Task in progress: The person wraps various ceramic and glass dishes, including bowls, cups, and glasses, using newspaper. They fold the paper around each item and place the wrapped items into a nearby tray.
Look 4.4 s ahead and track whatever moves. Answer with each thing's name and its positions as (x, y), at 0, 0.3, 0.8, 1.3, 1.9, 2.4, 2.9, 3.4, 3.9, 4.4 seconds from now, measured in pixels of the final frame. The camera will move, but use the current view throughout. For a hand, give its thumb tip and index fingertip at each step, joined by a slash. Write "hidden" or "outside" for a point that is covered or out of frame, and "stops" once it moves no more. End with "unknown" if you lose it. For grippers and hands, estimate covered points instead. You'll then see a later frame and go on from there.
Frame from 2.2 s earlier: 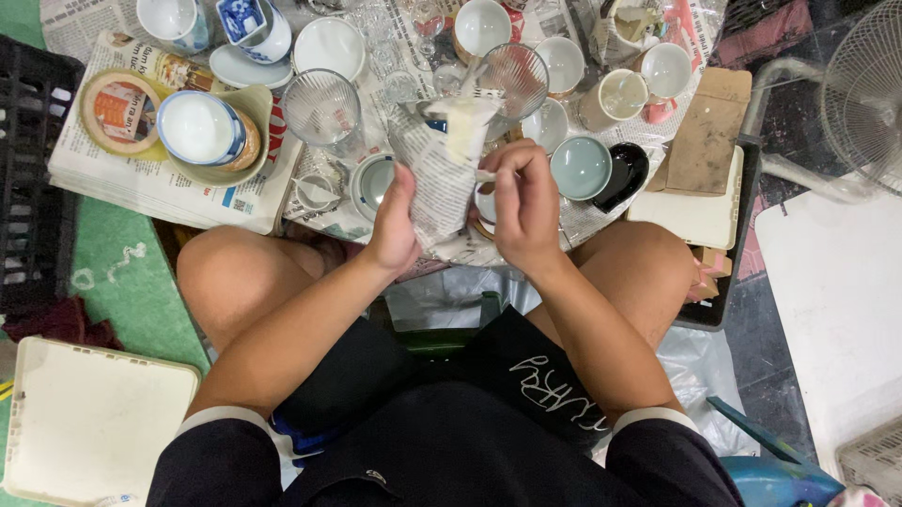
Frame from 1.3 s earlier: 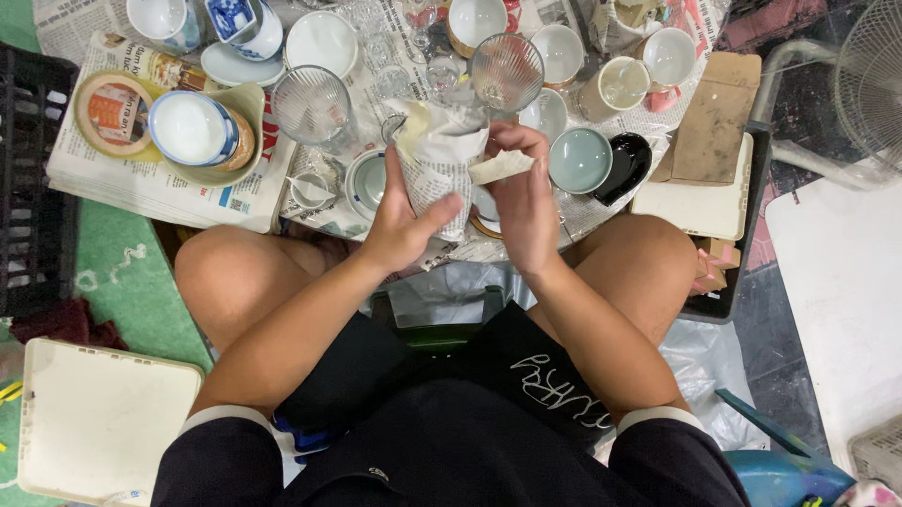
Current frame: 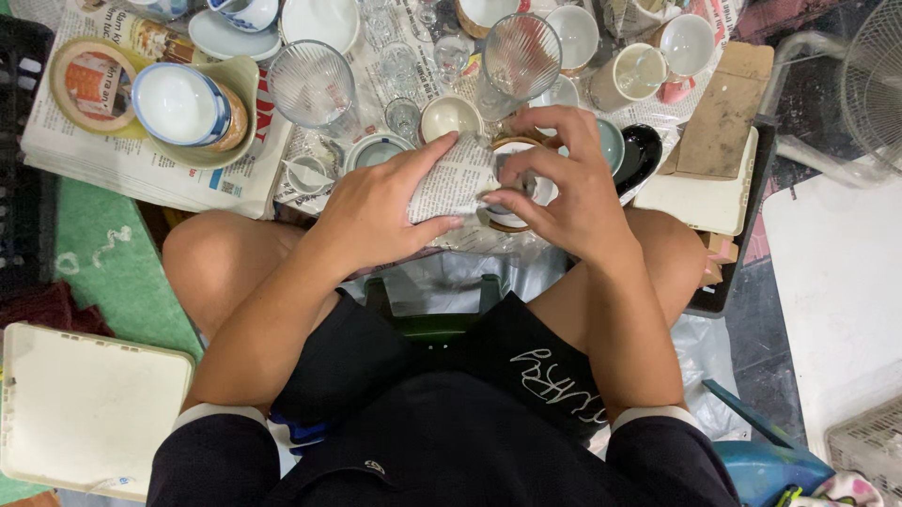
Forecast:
blue ceramic mug: hidden hidden hidden (484, 144) (504, 162) (483, 189) (450, 147) (441, 153) (400, 113) outside
newspaper sheet with black text and blue lettering: (454, 179) (453, 170) (464, 163) (460, 168) (479, 188) (485, 218) (468, 173) (453, 177) (723, 91) (769, 102)
left hand: (456, 228)/(452, 133) (458, 208)/(437, 123) (455, 189)/(438, 131) (416, 148)/(424, 144) (448, 202)/(421, 167) (473, 254)/(464, 146) (452, 200)/(439, 133) (367, 152)/(426, 131) (403, 152)/(404, 52) outside
right hand: (489, 200)/(508, 176) (513, 181)/(533, 176) (491, 185)/(527, 139) (492, 192)/(539, 147) (537, 212)/(544, 153) (511, 237)/(542, 165) (518, 213)/(555, 158) (516, 164)/(565, 159) (810, 113)/(803, 111) (851, 145)/(836, 135)

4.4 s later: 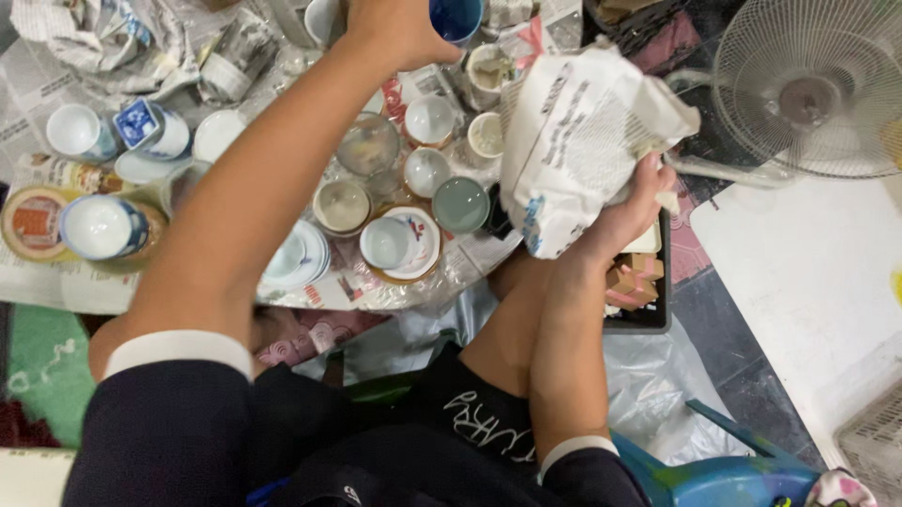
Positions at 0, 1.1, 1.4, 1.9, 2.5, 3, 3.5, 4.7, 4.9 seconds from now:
blue ceramic mug: (454, 17) (445, 41) stops
newspaper sheet with black text and blue lettering: (585, 141) (486, 162) (413, 237) (318, 275) (329, 254) (303, 248) (379, 267) (589, 306) (592, 324)
left hand: (456, 57)/(427, 3) (486, 26)/outside (416, 202)/(421, 145) (307, 225)/(299, 213) (312, 250)/(311, 212) (265, 220)/(240, 211) (332, 286)/(347, 259) (438, 350)/(449, 332) (441, 354)/(452, 331)
right hand: (653, 163)/(644, 156) (567, 153)/(592, 165) (447, 189)/(490, 176) (403, 222)/(415, 189) (350, 234)/(343, 219) (352, 308)/(350, 217) (370, 258)/(356, 221) (585, 318)/(599, 302) (561, 321)/(565, 313)

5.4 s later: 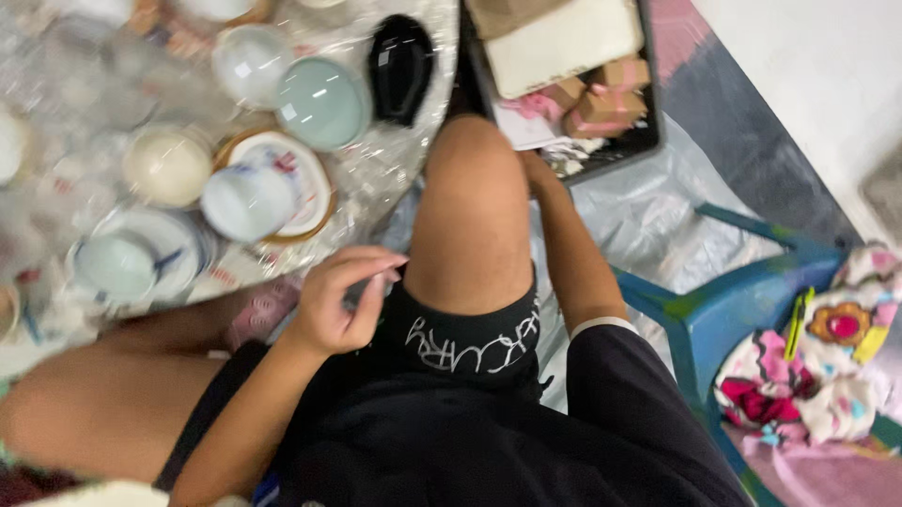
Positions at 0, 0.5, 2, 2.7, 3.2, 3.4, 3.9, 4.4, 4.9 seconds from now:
newspaper sheet with colour photos and red headlines: hidden hidden outside outside (72, 258) (30, 245) outside (7, 274) outside
left hand: (382, 274)/(383, 261) (251, 307)/(247, 298) outside outside (105, 287)/(111, 182) (90, 267)/(36, 181) outside outside outside/(25, 190)
right hand: (498, 168)/(504, 146) (545, 126)/(535, 101) (185, 317)/(136, 317) (140, 294)/(83, 262) (173, 238)/(148, 207) (205, 221)/(176, 184) (177, 265)/(131, 173) (201, 262)/(171, 271) (137, 256)/(134, 228)

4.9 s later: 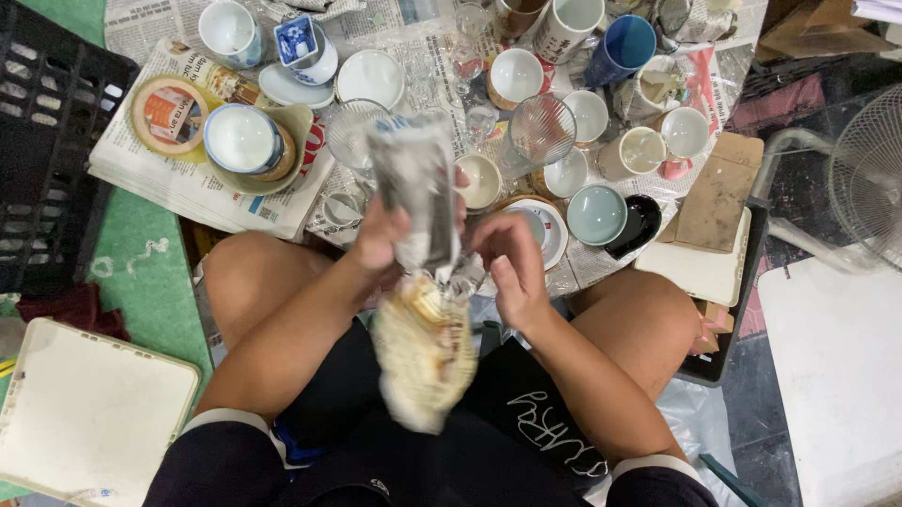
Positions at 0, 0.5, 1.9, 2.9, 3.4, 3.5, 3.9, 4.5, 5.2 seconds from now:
clear glass mug: hidden hidden (471, 247) (453, 235) (404, 168) (393, 67) outside outside outside
newspaper sheet with colour photos and red headlines: (420, 253) (470, 268) (454, 273) (527, 270) (574, 285) (570, 290) (535, 288) (521, 285) (491, 290)
left hand: (401, 216)/(451, 180) (476, 246)/(476, 182) (485, 270)/(468, 190) (430, 193)/(477, 199) (357, 128)/(431, 100) (388, 46)/outside outside (396, 11)/outside (514, 320)/(523, 229)
right hand: (494, 258)/(476, 235) (508, 224)/(515, 206) (529, 244)/(523, 231) (623, 235)/(589, 200) (662, 204)/(637, 170) (643, 203)/(608, 179) (606, 212)/(586, 200) (583, 220)/(571, 217) (530, 239)/(548, 218)

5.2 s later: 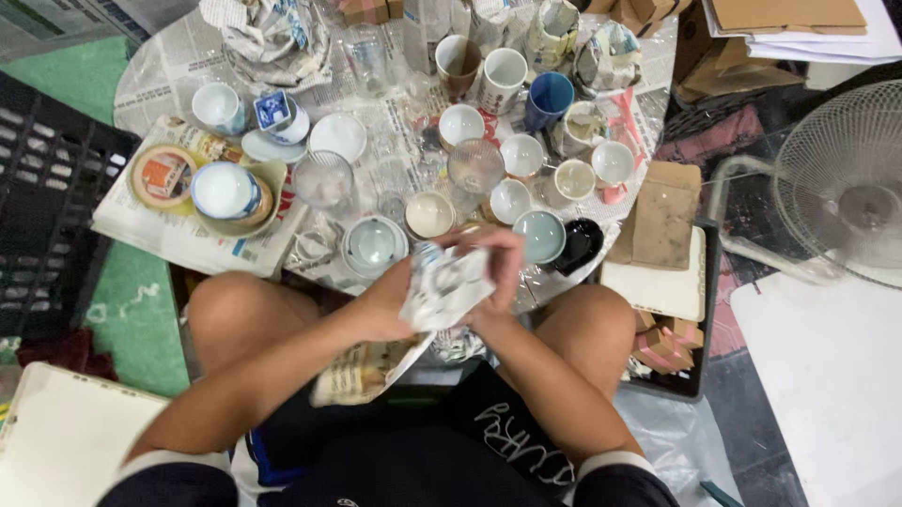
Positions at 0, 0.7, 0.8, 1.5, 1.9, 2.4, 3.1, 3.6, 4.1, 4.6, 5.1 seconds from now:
newspaper sheet with colour photos and red headlines: (437, 303) (513, 448) (543, 453) (587, 374) (598, 377) (634, 375) hidden hidden hidden hidden hidden
black-and-white newspaper sheet with masking tape: (427, 31) (427, 31) (427, 31) (427, 31) (427, 31) (427, 31) (427, 31) (427, 5) outside (392, 214) (422, 251)
left hand: (461, 329)/(466, 250) (506, 471)/(568, 419) (522, 482)/(590, 429) (536, 467)/(565, 453) (536, 465)/(566, 460) (541, 447)/(569, 447) (406, 229)/(397, 221) (408, 228)/(391, 206) (394, 216)/(374, 196) (452, 277)/(404, 185) (428, 251)/(434, 212)
right hand: (469, 257)/(483, 237) (522, 414)/(538, 378) (551, 430)/(572, 407) (573, 382)/(573, 377) (574, 367)/(577, 370) (591, 373)/(596, 353) (500, 161)/(499, 126) (415, 7)/outside outside (369, 232)/(408, 130) (458, 232)/(467, 200)

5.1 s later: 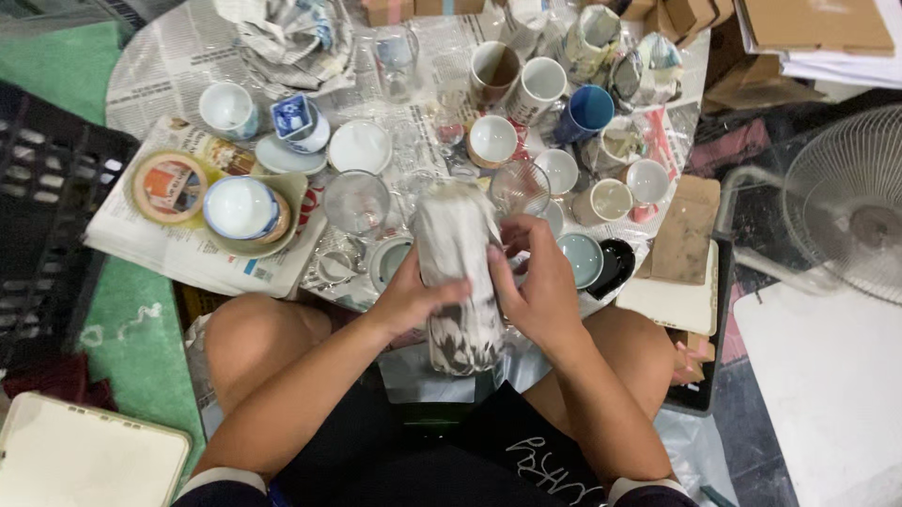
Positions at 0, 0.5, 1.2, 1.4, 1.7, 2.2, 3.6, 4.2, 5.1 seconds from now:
tall clear glass: hidden hidden (470, 276) (461, 283) (455, 279) (446, 247) (453, 271) (376, 219) (365, 216)
black-and-white newspaper sheet with masking tape: (458, 277) (468, 304) (481, 304) (456, 339) (463, 330) (482, 244) (559, 275) (570, 229) (497, 304)
left hand: (466, 280)/(466, 233) (462, 307)/(480, 258) (479, 299)/(478, 249) (432, 274)/(479, 271) (426, 257)/(472, 258) (443, 270)/(439, 225) (426, 238)/(437, 209) (297, 201)/(320, 165) (390, 302)/(423, 197)
right hand: (495, 258)/(508, 226) (522, 258)/(514, 249) (535, 252)/(531, 252) (546, 251)/(538, 246) (563, 246)/(541, 229) (498, 265)/(495, 244) (613, 287)/(615, 251) (621, 261)/(633, 225) (546, 253)/(531, 221)

